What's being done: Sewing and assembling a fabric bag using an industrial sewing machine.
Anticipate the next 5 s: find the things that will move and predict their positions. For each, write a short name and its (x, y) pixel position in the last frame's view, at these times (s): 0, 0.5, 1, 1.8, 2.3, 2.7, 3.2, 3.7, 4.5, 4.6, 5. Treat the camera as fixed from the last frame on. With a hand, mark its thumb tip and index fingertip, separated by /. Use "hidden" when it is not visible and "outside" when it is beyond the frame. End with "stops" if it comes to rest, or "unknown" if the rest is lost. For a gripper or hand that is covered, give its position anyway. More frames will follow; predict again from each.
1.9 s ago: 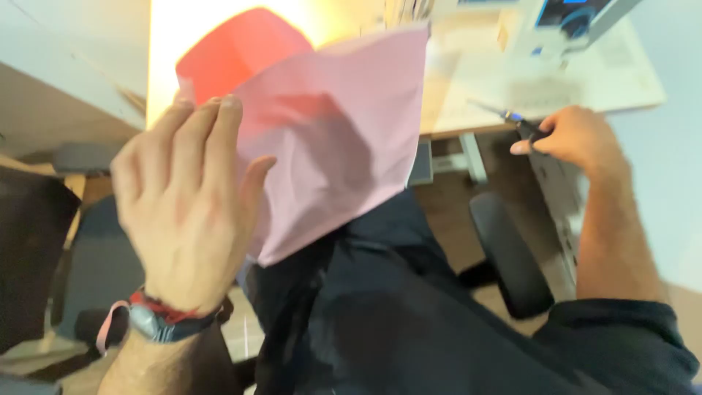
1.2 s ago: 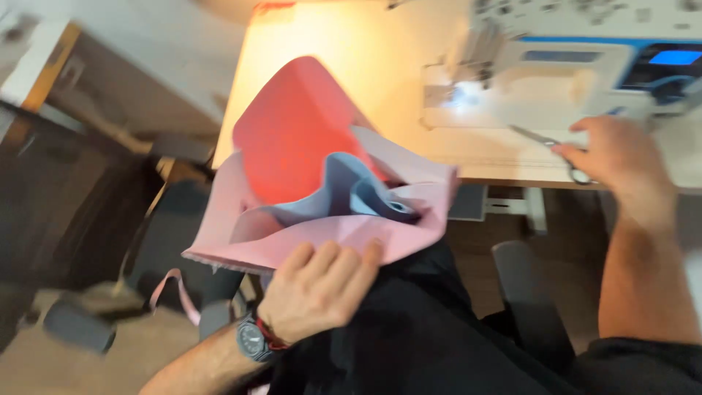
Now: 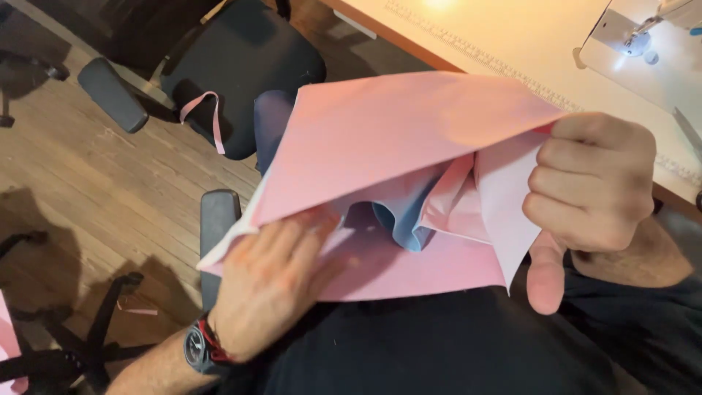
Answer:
pink and white fabric bag: (400, 187) (351, 106) (218, 109) (300, 140) (317, 124) (329, 102) (382, 108) (296, 137) (132, 250) (129, 253) (198, 225)
left hand: (349, 265)/(326, 219) (229, 76)/(202, 21) (66, 23)/outside (144, 37)/outside (159, 50)/(152, 82) (194, 90)/(165, 83) (250, 108)/(224, 77) (138, 58)/(131, 68) (117, 240)/(121, 242) (121, 246)/(124, 248) (119, 273)/(125, 274)
right hand: (525, 315)/(566, 198) outside outside (207, 57)/(207, 43) (389, 28)/(393, 27) (486, 11)/outside (576, 28)/(566, 16) (388, 213)/(414, 213) (306, 146)/(319, 165) (304, 141)/(314, 162) (306, 125)/(318, 153)

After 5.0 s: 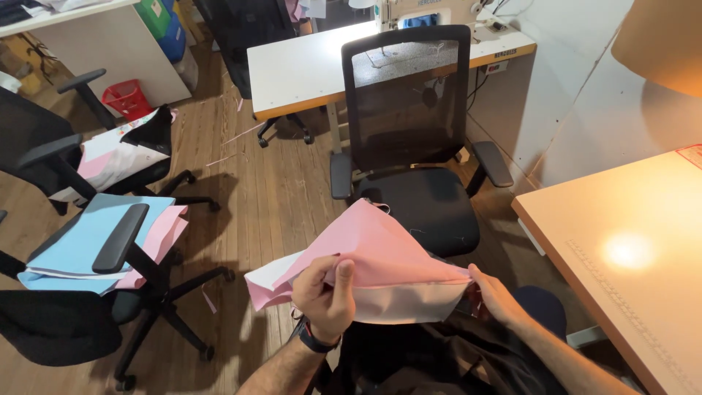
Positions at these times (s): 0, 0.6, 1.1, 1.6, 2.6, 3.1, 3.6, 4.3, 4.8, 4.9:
pink and white fabric bag: (367, 269) (396, 284) (361, 306) (166, 354) (122, 362) (122, 361) (121, 364) (125, 362) stops
left hand: (349, 263)/(347, 265) (322, 233)/(326, 230) (255, 245)/(262, 247) (156, 283)/(165, 279) (114, 292)/(127, 288) stops
right hand: (473, 267)/(464, 292) (509, 312)/(506, 332) (490, 343)/(481, 358) outside (342, 382)/(350, 373) (335, 384)/(347, 376) (336, 385)/(347, 376) (334, 385)/(345, 375) stops

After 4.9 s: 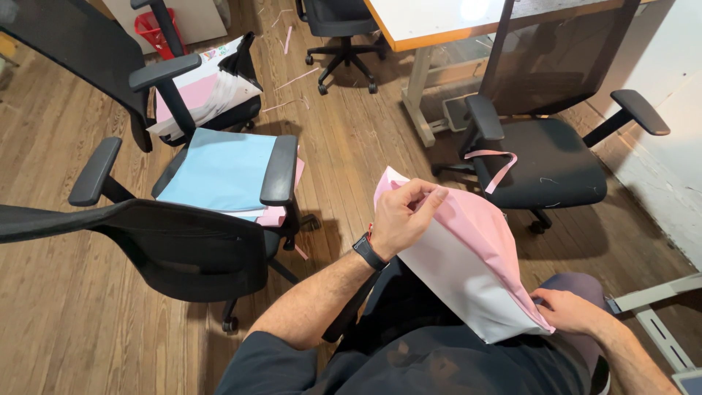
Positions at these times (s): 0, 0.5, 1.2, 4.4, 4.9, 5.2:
pink and white fabric bag: (466, 261) (464, 261) (464, 259) (585, 230) (591, 239) (606, 231)
left hand: (443, 193)/(439, 193) (442, 193)/(439, 192) (441, 192)/(437, 192) (484, 187)/(485, 148) (489, 181)/(504, 165) (484, 173)/(503, 172)
right hand: (534, 308)/(532, 301) (532, 308)/(531, 301) (532, 307)/(531, 301) outside outside outside

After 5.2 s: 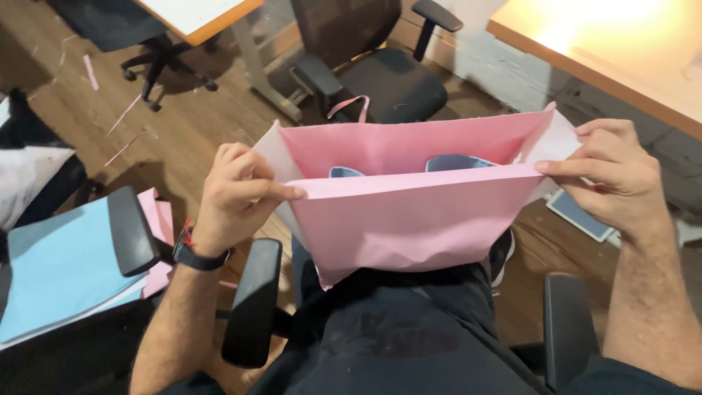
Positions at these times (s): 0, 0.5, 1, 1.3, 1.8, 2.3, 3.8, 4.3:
pink and white fabric bag: (411, 197) (404, 208) (407, 203) (415, 195) (509, 169) (593, 238) (576, 252) (550, 234)
left hand: (290, 196)/(298, 193) (296, 216)/(316, 210) (305, 236)/(287, 189) (342, 205)/(329, 161) (484, 111)/(507, 71) (576, 188)/(598, 186) (483, 171)/(504, 168) (451, 205)/(478, 172)
right hand: (553, 179)/(542, 163) (469, 185)/(461, 152) (350, 215)/(345, 210) (450, 172)/(440, 167) (642, 105)/(631, 100) (658, 248)/(639, 241) outside (692, 320)/(681, 300)

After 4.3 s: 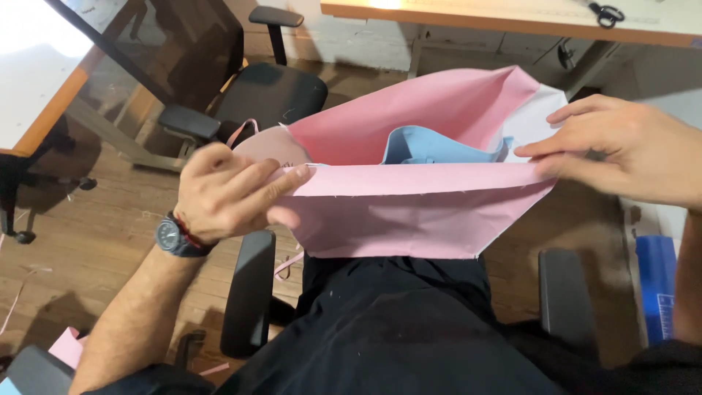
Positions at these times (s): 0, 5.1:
pink and white fabric bag: (406, 176) (335, 213)
left hand: (304, 201)/(305, 160) (232, 371)/(206, 370)
right hand: (546, 181)/(534, 167) (429, 111)/(413, 106)

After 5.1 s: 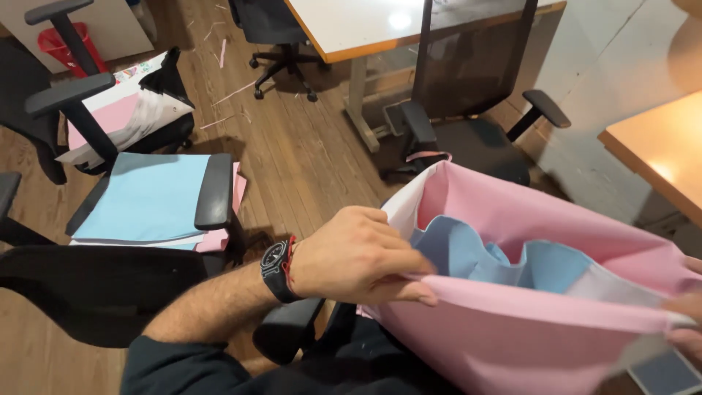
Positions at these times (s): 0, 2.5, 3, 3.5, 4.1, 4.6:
pink and white fabric bag: (526, 291) (496, 323) (521, 261) (489, 234) (471, 228) (451, 217)
left hand: (425, 306)/(404, 285) (385, 223)/(384, 214) (468, 174)/(458, 163) (443, 147)/(437, 143) (457, 147)/(444, 141) (464, 153)/(460, 151)

